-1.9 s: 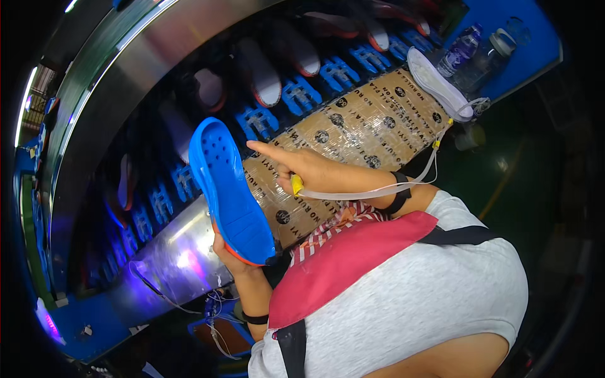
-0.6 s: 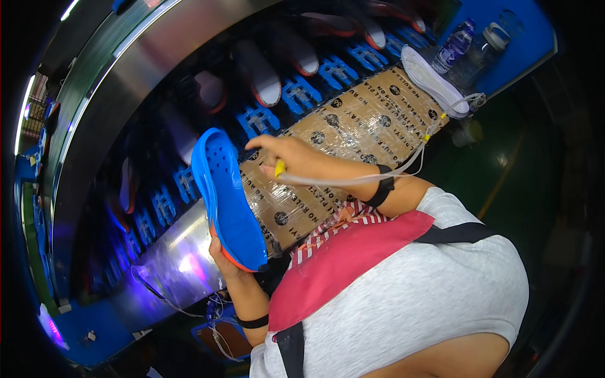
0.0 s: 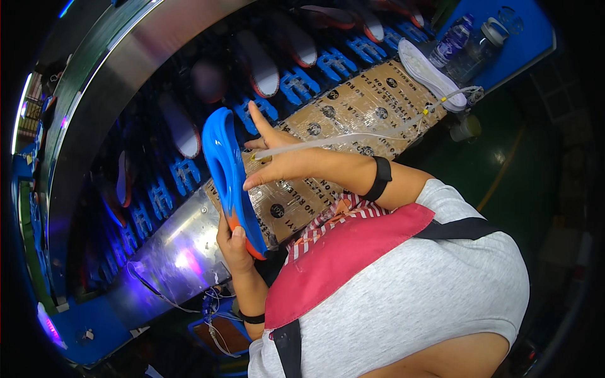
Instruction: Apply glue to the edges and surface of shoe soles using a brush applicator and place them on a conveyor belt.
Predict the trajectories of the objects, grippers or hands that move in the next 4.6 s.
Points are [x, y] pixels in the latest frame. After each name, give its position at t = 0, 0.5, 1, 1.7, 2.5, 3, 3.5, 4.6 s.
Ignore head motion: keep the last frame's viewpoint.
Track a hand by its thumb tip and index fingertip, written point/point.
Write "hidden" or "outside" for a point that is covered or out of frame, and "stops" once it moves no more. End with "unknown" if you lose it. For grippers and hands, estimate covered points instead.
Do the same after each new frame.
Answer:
glue brush with yellow and black handle: [257, 156] [253, 166] [253, 163] [243, 144] [224, 162] [224, 137] [228, 95] [248, 205]
blue and orange shoe sole: [231, 182] [233, 184] [230, 190] [221, 186] [238, 189] [240, 175] [227, 165] [213, 181]
left hand: [237, 228]/[232, 200] [248, 237]/[230, 206] [245, 244]/[236, 213] [222, 225]/[224, 197] [241, 201]/[228, 180] [241, 191]/[231, 171] [227, 199]/[225, 175] [216, 209]/[219, 186]
right hand: [249, 189]/[258, 105] [247, 205]/[255, 131] [237, 201]/[239, 179] [225, 161]/[254, 102] [220, 140]/[200, 107] [218, 118]/[198, 89] [221, 82]/[218, 34] [248, 197]/[203, 153]

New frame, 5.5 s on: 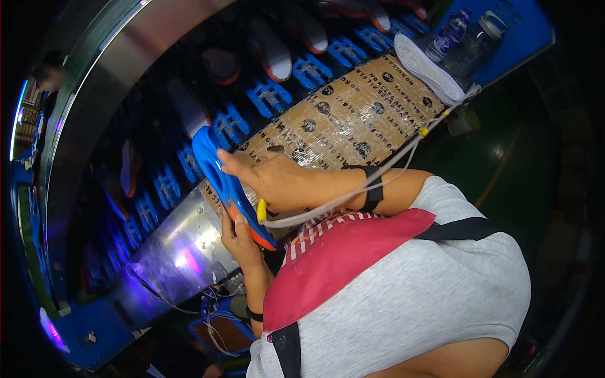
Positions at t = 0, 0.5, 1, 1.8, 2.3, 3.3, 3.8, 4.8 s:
glue brush with yellow and black handle: [262, 205] [255, 198] [264, 218] [270, 213] [285, 147] [291, 192] [300, 162] [336, 171]
blue and orange shoe sole: [229, 189] [230, 189] [232, 194] [234, 200] [206, 205] [204, 202] [206, 196] [140, 7]
left hand: [238, 215]/[229, 197] [239, 216]/[227, 199] [238, 217]/[228, 200] [215, 221]/[227, 197] [197, 234]/[216, 196] [178, 231]/[195, 199] [179, 224]/[197, 199] [74, 181]/[148, 59]
right hand: [260, 199]/[225, 150] [255, 194]/[221, 144] [264, 212]/[219, 172] [270, 218]/[224, 174] [280, 151]/[271, 138] [287, 207]/[270, 191] [292, 180]/[279, 161] [326, 185]/[317, 165]

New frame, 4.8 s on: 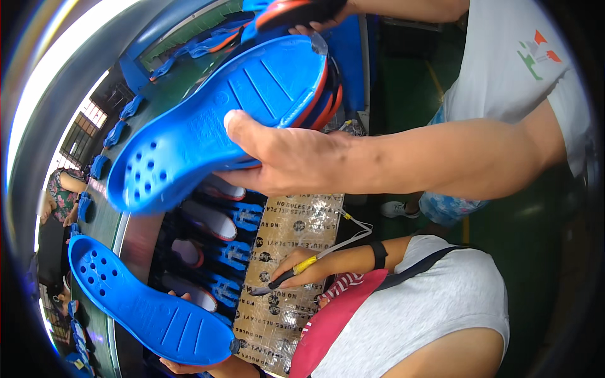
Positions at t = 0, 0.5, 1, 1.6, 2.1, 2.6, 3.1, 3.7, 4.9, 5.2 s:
glue brush with yellow and black handle: [285, 276] [279, 289] [274, 291] [282, 284] [286, 286] [282, 285] [279, 293] [281, 293] [281, 288] [286, 283]
blue and orange shoe sole: [149, 310] [154, 333] [163, 334] [85, 220] [115, 198] [95, 225] stops
left hand: [163, 357]/[156, 303] outside/[160, 324] [185, 353]/[179, 347] [62, 243]/[73, 225] [117, 222]/[89, 217] [93, 226]/[87, 220] [94, 248]/[83, 238] [95, 246]/[85, 237] [71, 246]/[55, 245] [136, 230]/[104, 209]
right hand: [285, 289]/[273, 281] [280, 300]/[269, 294] [274, 303]/[264, 298] [283, 295]/[272, 288] [286, 295]/[275, 288] [283, 295]/[274, 290] [279, 304]/[271, 299] [282, 304]/[273, 300] [329, 222]/[307, 227] [393, 100]/[357, 147]

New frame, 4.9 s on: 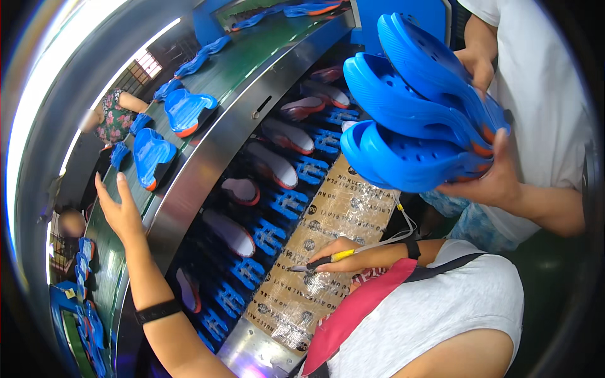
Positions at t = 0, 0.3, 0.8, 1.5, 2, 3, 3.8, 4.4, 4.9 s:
glue brush with yellow and black handle: [323, 261] [330, 258] [329, 262] [337, 250] [340, 240] [372, 191] [375, 208] [389, 199] [370, 199]
blue and orange shoe sole: [151, 156] [151, 156] [151, 156] [151, 156] [151, 156] [151, 156] [151, 150] [251, 39] [250, 39]
blue and orange shoe sole: [187, 111] [187, 111] [187, 111] [185, 110] [218, 72] [280, 16] [288, 17] stops
left hand: [120, 178]/[100, 174] [200, 176]/[169, 151] [199, 207]/[189, 185] [207, 113]/[158, 113] [235, 78]/[189, 70] [296, 20]/[269, 16] [162, 157]/[119, 165] [271, 44]/[229, 35] [184, 103]/[128, 92]
right hand: [387, 218]/[365, 213] [482, 132]/[435, 158] [458, 191]/[455, 162] [335, 260]/[327, 252] [337, 248]/[330, 240] [367, 196]/[363, 187] [371, 214]/[365, 204] [384, 204]/[382, 195] [367, 204]/[362, 197]

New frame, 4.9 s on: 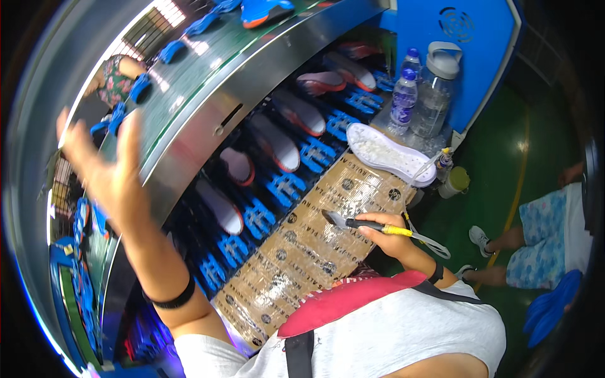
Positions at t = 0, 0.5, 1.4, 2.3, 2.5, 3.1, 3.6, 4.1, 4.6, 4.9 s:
glue brush with yellow and black handle: [367, 225] [357, 245] [349, 251] [283, 276] [264, 297] [256, 302] [263, 301] [263, 297] stops
blue and orange shoe sole: [99, 217] [98, 204] [202, 42] [99, 194] stops
blue and orange shoe sole: hidden hidden hidden [86, 294] [88, 303] [89, 295] [89, 288] [92, 295] [95, 304] [97, 310]
left hand: [132, 112]/[75, 107] [104, 210]/[76, 219] [218, 43]/[176, 40] [93, 303]/[81, 309] [98, 313]/[87, 318] [96, 301]/[90, 312] [96, 298]/[90, 308] [92, 293]/[83, 293] unknown
right hand: [362, 230]/[359, 220] [352, 253]/[347, 241] [344, 257]/[340, 245] [282, 282]/[275, 271] [261, 305]/[255, 292] [250, 312]/[244, 300] [257, 311]/[250, 298] [256, 307]/[250, 295] [261, 302]/[254, 288] [261, 305]/[255, 292]

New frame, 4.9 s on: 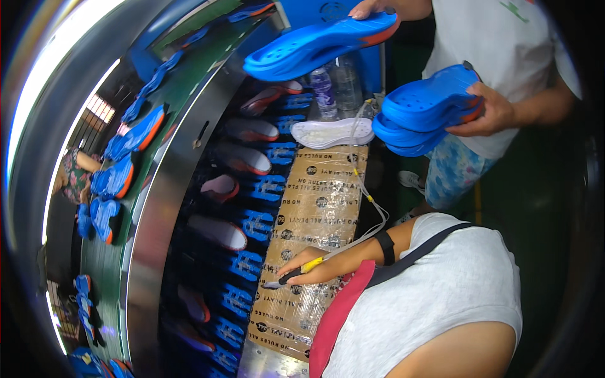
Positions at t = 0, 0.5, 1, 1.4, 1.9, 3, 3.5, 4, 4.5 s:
glue brush with yellow and black handle: [294, 273] [297, 270] [293, 271] [273, 300] [276, 334] [289, 342] [300, 344] [312, 335] [312, 329]
blue and orange shoe sole: [120, 369] [188, 377] [236, 347] [255, 321] [257, 321] [237, 351] [229, 344] [265, 318] [283, 321]
left hand: outside outside/[180, 365] [241, 360]/[239, 337] [257, 339]/[265, 309] [268, 337]/[273, 317] [245, 359]/[240, 334] [238, 361]/[243, 334] [252, 327]/[261, 316] [267, 324]/[278, 319]
right hand: [293, 284]/[282, 277] [297, 282]/[287, 275] [293, 279]/[283, 273] [272, 306]/[259, 300] [273, 341]/[260, 339] [294, 352]/[280, 352] [305, 350]/[291, 352] [315, 339]/[305, 346] [317, 331]/[306, 338]

